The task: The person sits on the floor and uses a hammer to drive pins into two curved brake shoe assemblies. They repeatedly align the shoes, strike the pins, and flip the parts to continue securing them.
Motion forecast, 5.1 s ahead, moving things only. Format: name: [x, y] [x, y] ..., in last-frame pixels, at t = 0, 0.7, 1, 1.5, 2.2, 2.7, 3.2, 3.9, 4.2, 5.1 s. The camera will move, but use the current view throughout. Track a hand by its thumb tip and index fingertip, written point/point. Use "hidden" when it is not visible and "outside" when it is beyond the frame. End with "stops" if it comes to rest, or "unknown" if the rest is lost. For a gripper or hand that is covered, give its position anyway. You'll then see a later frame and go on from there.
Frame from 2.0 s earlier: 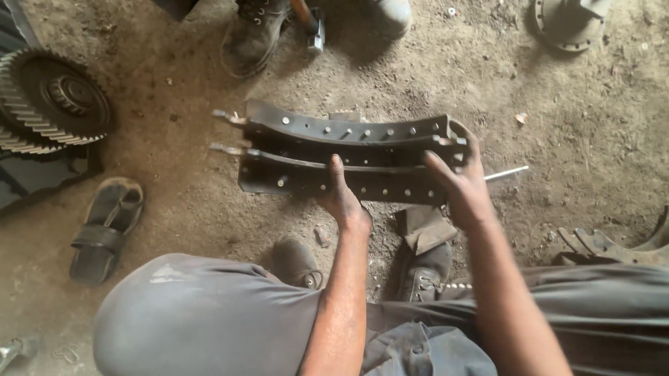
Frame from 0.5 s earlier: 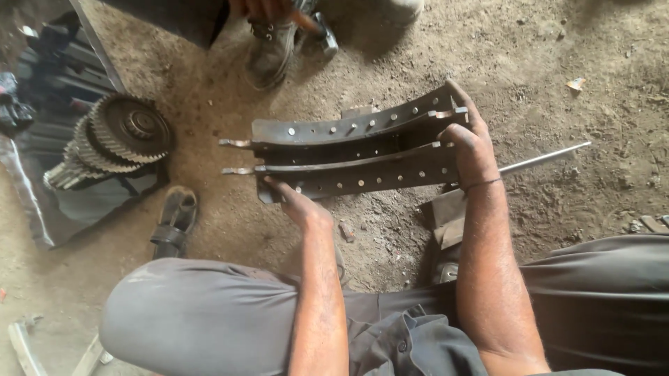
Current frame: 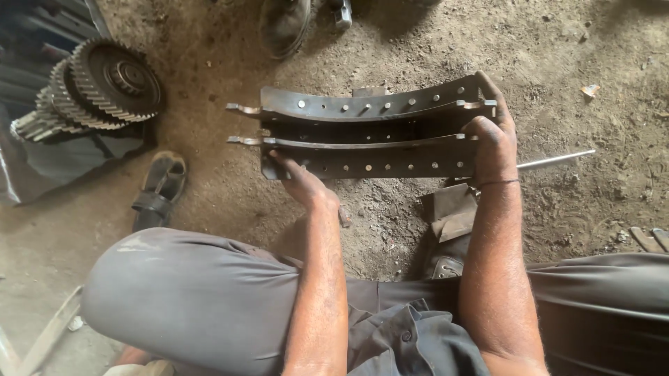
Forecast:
right hand: [474, 127]/[483, 72] [476, 126]/[477, 78] [476, 125]/[478, 78] [477, 127]/[479, 79] [475, 128]/[475, 82] [474, 127]/[474, 81] [474, 124]/[471, 85] [474, 126]/[471, 85] [474, 126]/[471, 86] [476, 123]/[471, 109]

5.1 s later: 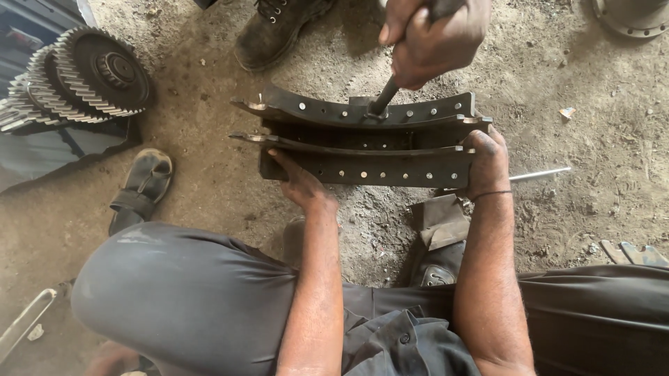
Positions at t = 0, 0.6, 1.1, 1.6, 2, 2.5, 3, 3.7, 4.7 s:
curved metal brake shoe with green lining: [364, 138] [364, 137] [357, 140] [340, 133] [361, 196] [373, 210] [394, 215] [401, 212] [388, 208]
left hand: [274, 155]/[288, 152] [275, 154]/[290, 150] [302, 148]/[277, 149] [308, 127]/[284, 126] [310, 146]/[335, 134] [356, 154]/[378, 150] [364, 157]/[363, 142] [366, 160]/[340, 150] [354, 161]/[363, 157]
right hand: [471, 140]/[466, 126] [472, 141]/[464, 132] [467, 146]/[457, 143] [438, 156]/[427, 147] [421, 120]/[432, 91] [384, 119]/[387, 109] [401, 120]/[403, 100] [428, 140]/[424, 132] [406, 144]/[405, 141]

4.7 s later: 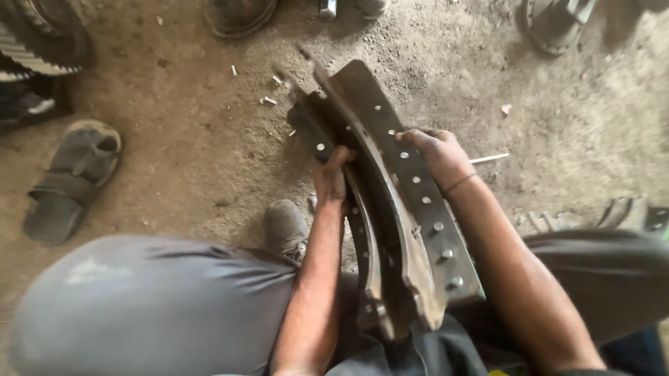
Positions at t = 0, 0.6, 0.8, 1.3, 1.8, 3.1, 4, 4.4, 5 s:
curved metal brake shoe with green lining: [383, 198] [340, 195] [314, 208] [288, 207] [353, 190] [339, 171] [367, 137] stops
metal anvil block on a gear base: [330, 105] [330, 105] [330, 105] [327, 114] hidden [324, 87] stops
left hand: [346, 153]/[350, 149] [303, 245]/[312, 228] [295, 272]/[303, 254] [289, 253]/[296, 232] [311, 159]/[305, 134] [302, 137]/[272, 135] [284, 139]/[295, 137] [262, 146]/[271, 143] [263, 146]/[267, 152]
right hand: [405, 135]/[397, 133] [369, 149]/[353, 134] [330, 92]/[341, 75] [320, 140]/[338, 96] [368, 129]/[368, 114] [332, 121]/[332, 118] [467, 123]/[463, 124] [476, 113]/[477, 110] [470, 106]/[470, 100]

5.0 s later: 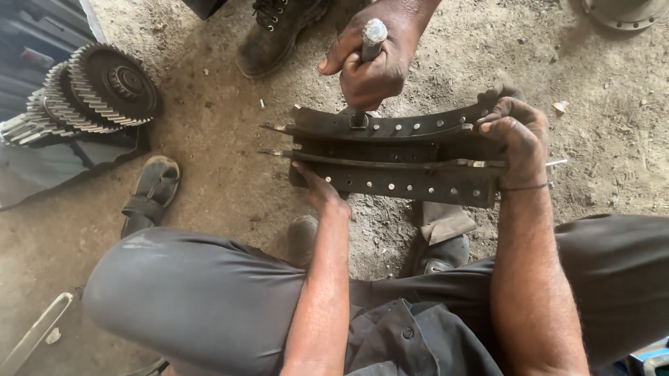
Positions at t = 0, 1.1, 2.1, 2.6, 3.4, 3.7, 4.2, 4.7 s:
left hand: [294, 165]/[304, 168] [295, 164]/[305, 170] [294, 162]/[306, 169] [290, 162]/[301, 166] [271, 115]/[274, 104] [280, 113]/[281, 109] [304, 117]/[319, 115] [294, 119]/[313, 113]
right hand: [494, 122]/[493, 116] [492, 129]/[492, 126] [489, 124]/[491, 122] [502, 88]/[490, 101] [499, 71]/[497, 85] [504, 73]/[501, 86] [508, 85]/[509, 99] [508, 89]/[506, 99]

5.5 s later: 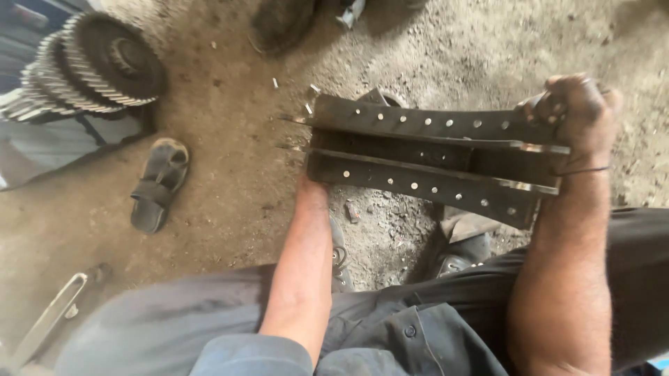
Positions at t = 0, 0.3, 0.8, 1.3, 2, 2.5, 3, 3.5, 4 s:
curved metal brake shoe with green lining: [429, 157] [430, 168] [448, 211] [430, 199] [433, 186] [439, 166] stops
left hand: [329, 136]/[355, 115] [333, 132]/[360, 114] [346, 147]/[372, 132] [342, 139]/[369, 128] [340, 134]/[366, 129] [346, 134]/[371, 130] [343, 132]/[370, 128] [345, 138]/[369, 136] [347, 135]/[369, 134]
right hand: [565, 86]/[555, 92] [562, 94]/[554, 109] [600, 154]/[587, 169] [589, 142]/[572, 148] [590, 123]/[574, 134] [587, 54]/[572, 67] [602, 60]/[585, 72] stops

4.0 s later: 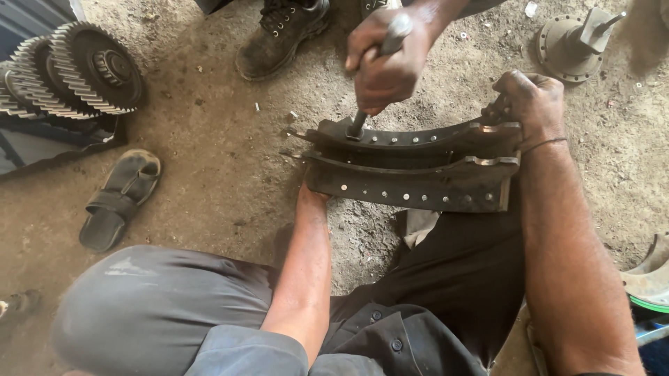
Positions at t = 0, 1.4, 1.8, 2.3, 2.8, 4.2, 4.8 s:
curved metal brake shoe with green lining: [408, 161] [409, 164] [410, 166] [392, 148] [329, 135] [344, 155] [309, 129]
left hand: [328, 140]/[346, 140] [327, 142]/[346, 144] [330, 153]/[347, 154] [394, 176]/[399, 181] [270, 181]/[289, 180] [263, 135]/[270, 158] [267, 128]/[276, 146]
right hand: [509, 77]/[500, 87] [506, 82]/[499, 89] [513, 80]/[503, 90] [500, 97]/[494, 109] [351, 218]/[363, 207] [412, 106]/[438, 103] [283, 106]/[282, 97]

